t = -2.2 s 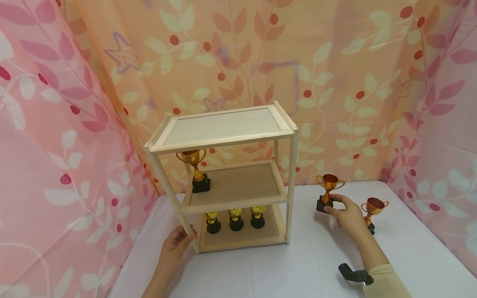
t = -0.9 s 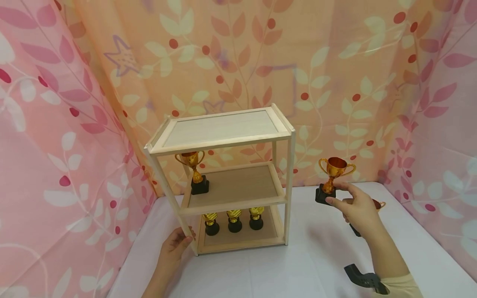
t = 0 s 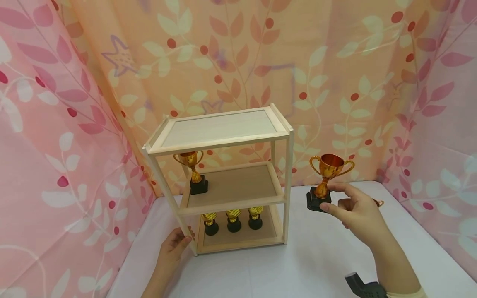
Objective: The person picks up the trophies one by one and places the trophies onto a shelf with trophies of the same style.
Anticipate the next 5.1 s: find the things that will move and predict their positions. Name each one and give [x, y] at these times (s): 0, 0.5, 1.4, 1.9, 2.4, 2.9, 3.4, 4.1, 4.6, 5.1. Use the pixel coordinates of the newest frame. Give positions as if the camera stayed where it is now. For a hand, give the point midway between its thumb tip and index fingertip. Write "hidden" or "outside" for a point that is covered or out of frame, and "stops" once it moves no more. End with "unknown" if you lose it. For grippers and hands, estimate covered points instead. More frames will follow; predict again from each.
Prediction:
copper-gold trophy cup with square black base: [326, 181] [301, 193] [248, 187] [237, 173] [230, 169] [226, 168] stops
right hand: [324, 198] [300, 210] [249, 201] [238, 186] [232, 179] [229, 176] [228, 174] [229, 175] [230, 174] [236, 177]

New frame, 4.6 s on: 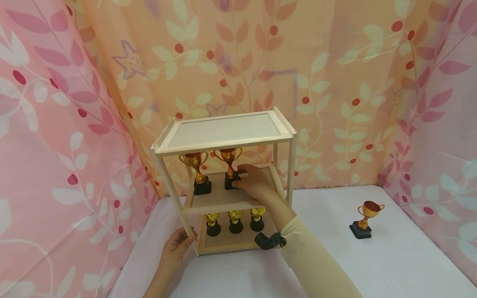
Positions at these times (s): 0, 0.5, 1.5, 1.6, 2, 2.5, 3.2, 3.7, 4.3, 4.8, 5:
right hand: [234, 175] [240, 178] [262, 203] [266, 205] [288, 211] [317, 203] [359, 198] [382, 199] [402, 207] [389, 218] [381, 221]

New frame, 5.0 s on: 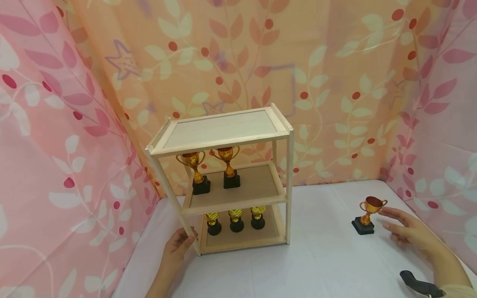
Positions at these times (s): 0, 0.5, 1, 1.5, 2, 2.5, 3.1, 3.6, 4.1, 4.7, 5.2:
copper-gold trophy cup with square black base: [368, 214] [368, 214] [368, 214] [367, 213] [371, 211] [369, 200] [364, 190] [357, 186] [345, 188] [333, 192] [319, 197]
right hand: [384, 217] [376, 223] [371, 222] [370, 224] [372, 222] [371, 213] [366, 204] [358, 201] [347, 205] [337, 210] [324, 215]

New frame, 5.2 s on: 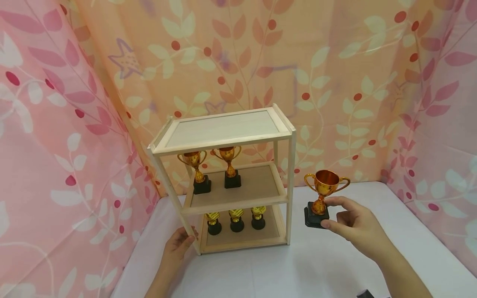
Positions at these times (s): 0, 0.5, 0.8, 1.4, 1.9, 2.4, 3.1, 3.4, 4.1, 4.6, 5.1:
copper-gold trophy cup with square black base: [321, 198] [308, 198] [293, 196] [270, 187] [256, 180] [255, 172] [257, 173] [258, 172] stops
right hand: [325, 216] [310, 215] [297, 213] [272, 202] [259, 194] [258, 186] [261, 186] [262, 184] [265, 183] [265, 183] [266, 189]

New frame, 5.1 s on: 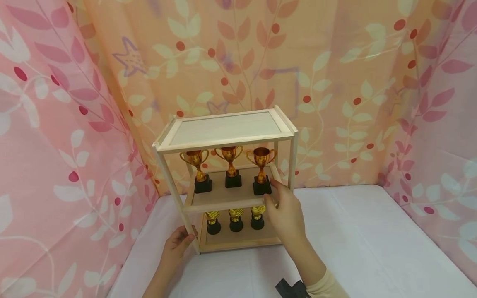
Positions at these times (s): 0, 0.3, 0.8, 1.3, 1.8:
right hand: [267, 188] [269, 194] [278, 205] [295, 212] [310, 217]

